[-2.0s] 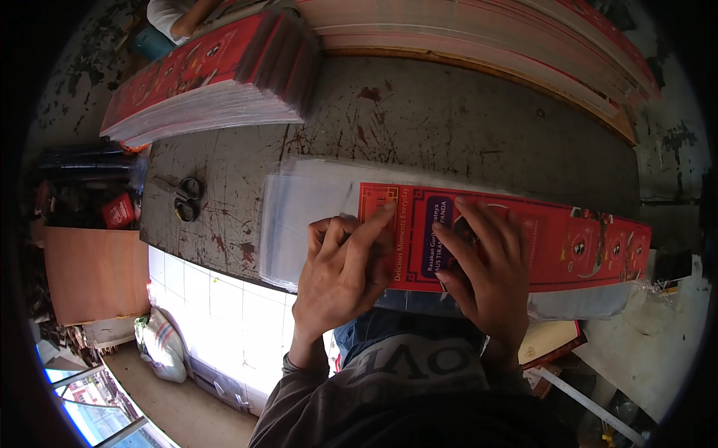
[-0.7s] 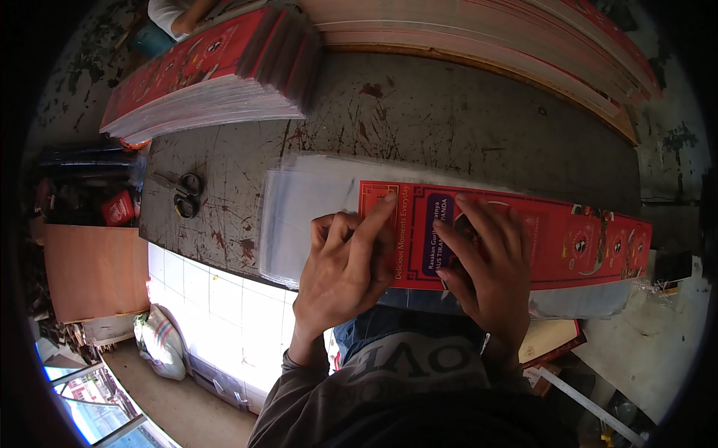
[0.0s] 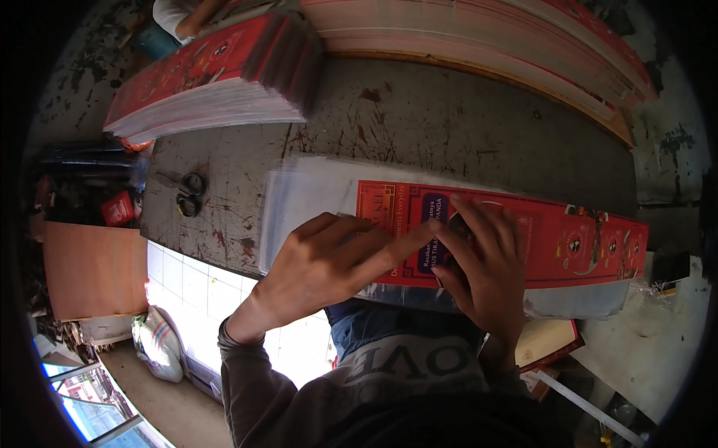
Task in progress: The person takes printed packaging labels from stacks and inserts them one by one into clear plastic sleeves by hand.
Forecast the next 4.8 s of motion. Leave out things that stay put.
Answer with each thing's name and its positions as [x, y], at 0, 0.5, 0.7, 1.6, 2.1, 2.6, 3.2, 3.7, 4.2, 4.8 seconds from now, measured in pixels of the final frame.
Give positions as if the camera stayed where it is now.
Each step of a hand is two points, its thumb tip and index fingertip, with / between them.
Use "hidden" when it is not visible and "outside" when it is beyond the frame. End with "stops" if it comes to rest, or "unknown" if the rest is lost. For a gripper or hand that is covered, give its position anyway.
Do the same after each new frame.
left hand: [381, 261]/[422, 224] [404, 268]/[454, 246] [396, 255]/[447, 231] [383, 246]/[411, 194] [368, 246]/[393, 182] [382, 245]/[398, 186] [374, 245]/[389, 185] [371, 248]/[384, 187] [345, 261]/[356, 255] [352, 268]/[377, 252]

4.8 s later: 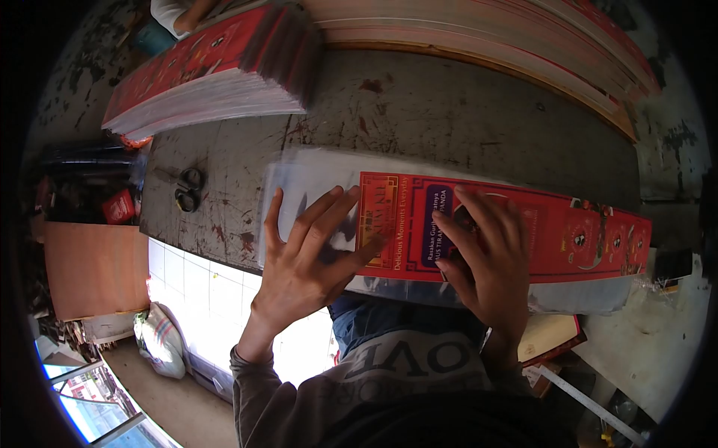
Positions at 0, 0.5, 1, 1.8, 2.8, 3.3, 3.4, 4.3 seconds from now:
left hand: [354, 262]/[379, 246] [352, 260]/[352, 242] [360, 242]/[350, 215] [369, 244]/[351, 203] [371, 246]/[353, 227] [367, 245]/[357, 231] [365, 245]/[356, 236] [370, 245]/[349, 213]

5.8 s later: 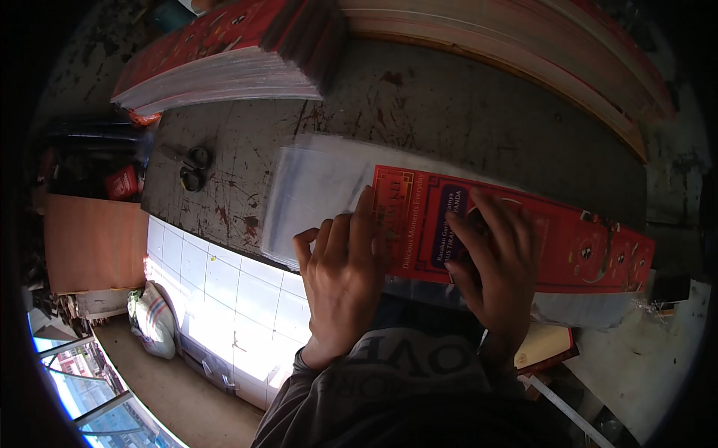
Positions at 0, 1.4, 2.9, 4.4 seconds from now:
left hand: [370, 234]/[365, 194] [391, 281]/[396, 247] [384, 273]/[379, 240] [383, 243]/[383, 203]

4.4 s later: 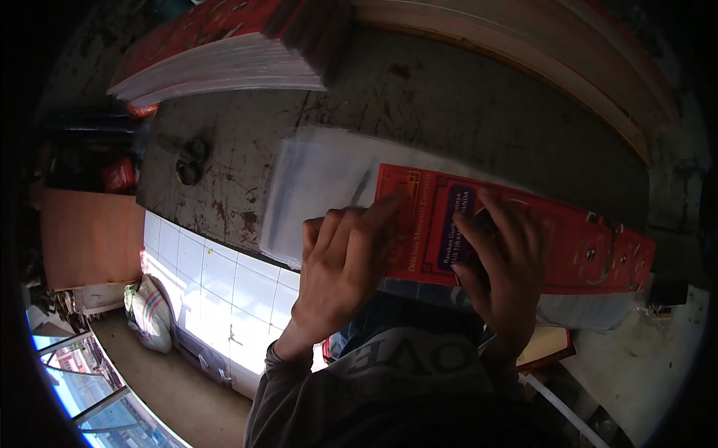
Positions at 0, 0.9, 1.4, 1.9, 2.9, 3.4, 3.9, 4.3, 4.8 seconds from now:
left hand: [388, 242]/[391, 201] [387, 244]/[384, 194] [381, 241]/[373, 192] [387, 245]/[389, 196] [398, 227]/[432, 169] [391, 227]/[419, 179] [389, 234]/[415, 189] [378, 244]/[393, 200] [368, 258]/[382, 236]

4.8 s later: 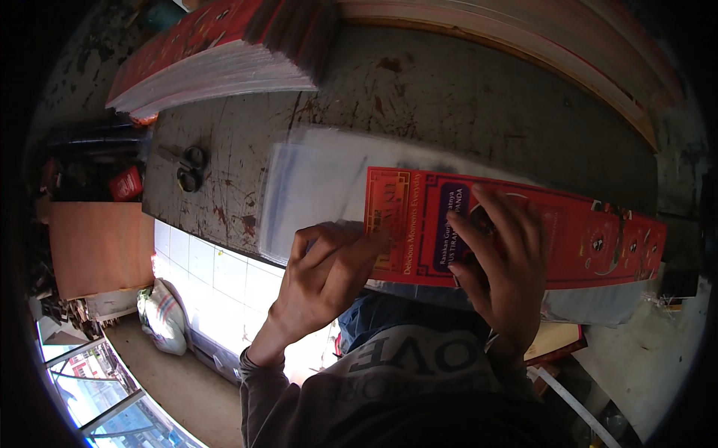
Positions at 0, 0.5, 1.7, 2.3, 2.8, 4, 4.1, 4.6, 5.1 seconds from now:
left hand: [365, 257]/[375, 236] [365, 251]/[372, 223] [383, 244]/[391, 229] [383, 243]/[389, 229] [387, 243]/[385, 231] [382, 242]/[383, 231] [381, 244]/[383, 232] [385, 240]/[383, 228] [378, 250]/[398, 225]

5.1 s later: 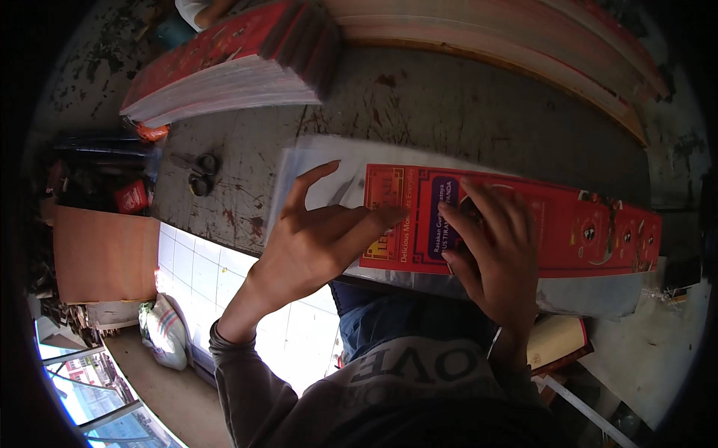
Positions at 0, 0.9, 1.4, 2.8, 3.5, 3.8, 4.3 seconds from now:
left hand: [375, 240]/[392, 214] [393, 230]/[417, 188] [376, 222]/[400, 176] [364, 229]/[386, 192] [373, 225]/[389, 182] [378, 226]/[390, 183] [381, 240]/[386, 190]

